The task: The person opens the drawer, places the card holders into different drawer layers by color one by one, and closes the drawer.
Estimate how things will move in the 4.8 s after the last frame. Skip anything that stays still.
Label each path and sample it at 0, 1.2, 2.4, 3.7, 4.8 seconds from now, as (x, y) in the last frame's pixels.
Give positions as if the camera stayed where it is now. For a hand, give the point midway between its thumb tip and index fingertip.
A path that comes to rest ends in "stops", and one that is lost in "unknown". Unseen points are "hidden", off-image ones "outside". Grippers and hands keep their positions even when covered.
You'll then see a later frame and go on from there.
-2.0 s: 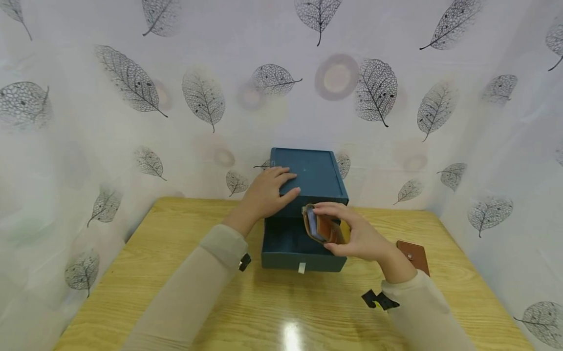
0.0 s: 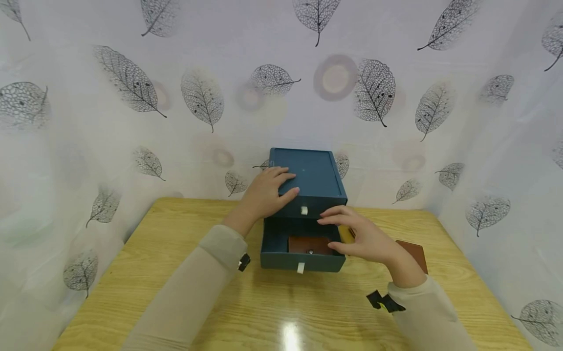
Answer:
brown leather card holder: (415, 254) (415, 254) (415, 254) (415, 254) (401, 252)
right hand: (323, 236) (352, 229) (375, 219) (396, 235) (402, 249)

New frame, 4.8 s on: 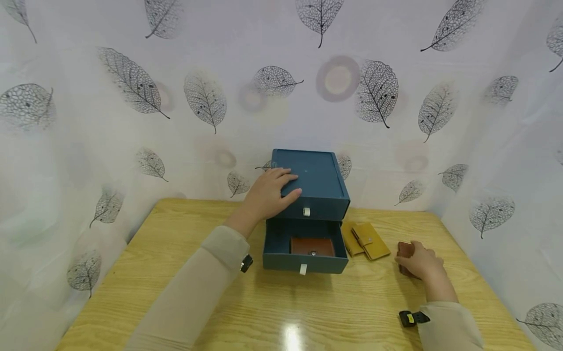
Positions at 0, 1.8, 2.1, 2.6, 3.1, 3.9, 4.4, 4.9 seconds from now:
brown leather card holder: (406, 253) (407, 251) (410, 246) (410, 236) (411, 226) (405, 210) (395, 204) (373, 204)
right hand: (405, 250) (405, 251) (407, 246) (409, 236) (409, 228) (402, 208) (391, 206) (373, 212)

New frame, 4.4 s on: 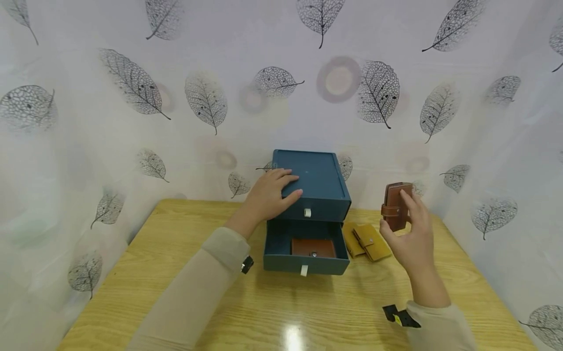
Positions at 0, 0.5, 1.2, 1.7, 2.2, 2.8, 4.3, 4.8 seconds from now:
brown leather card holder: (397, 205) (374, 205) (344, 213) (333, 220) (326, 230) (317, 242) stops
right hand: (393, 207) (375, 213) (347, 223) (338, 230) (332, 237) (323, 244) (332, 244) (325, 262)

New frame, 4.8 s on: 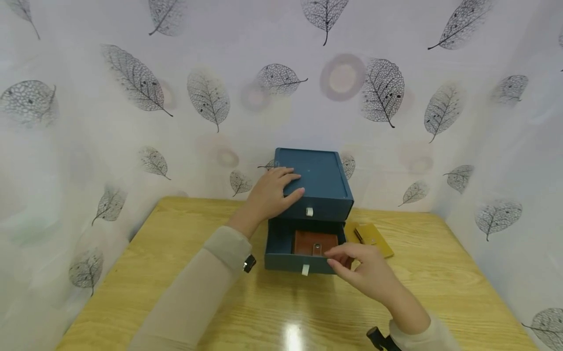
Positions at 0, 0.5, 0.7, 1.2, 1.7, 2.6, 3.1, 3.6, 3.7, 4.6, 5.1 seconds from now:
blue drawer with white tab: (305, 257) (305, 257) (305, 257) (305, 257) (305, 257) (306, 249) (305, 239) (305, 231) (305, 230) stops
right hand: (327, 261) (318, 275) (315, 276) (309, 277) (304, 278) (305, 268) (305, 255) (304, 246) (304, 244) (304, 238) (304, 238)

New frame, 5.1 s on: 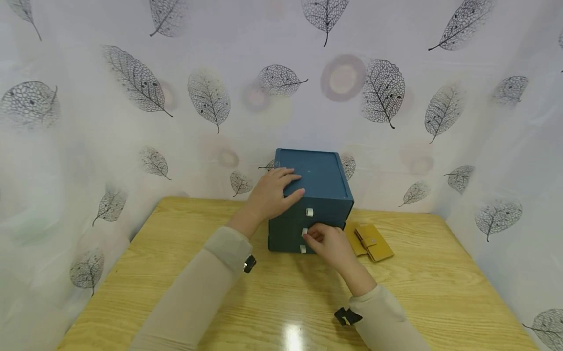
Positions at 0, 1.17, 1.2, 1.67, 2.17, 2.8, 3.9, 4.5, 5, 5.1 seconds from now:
blue drawer with white tab: (300, 245) (300, 245) (300, 245) (300, 244) (300, 245) (300, 247) (301, 256) (301, 262) (301, 266) (301, 267)
right hand: (304, 239) (304, 249) (304, 250) (304, 256) (304, 256) (307, 259) (307, 275) (307, 283) (305, 287) (305, 288)

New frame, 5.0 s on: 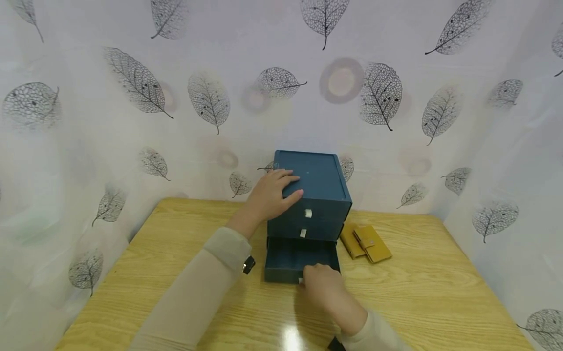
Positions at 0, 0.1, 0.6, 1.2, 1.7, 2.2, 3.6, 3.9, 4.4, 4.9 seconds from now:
right hand: (304, 287) (304, 289) (305, 290) (313, 287) (321, 280) (336, 265) (369, 235) (369, 228) (367, 230) (363, 234)

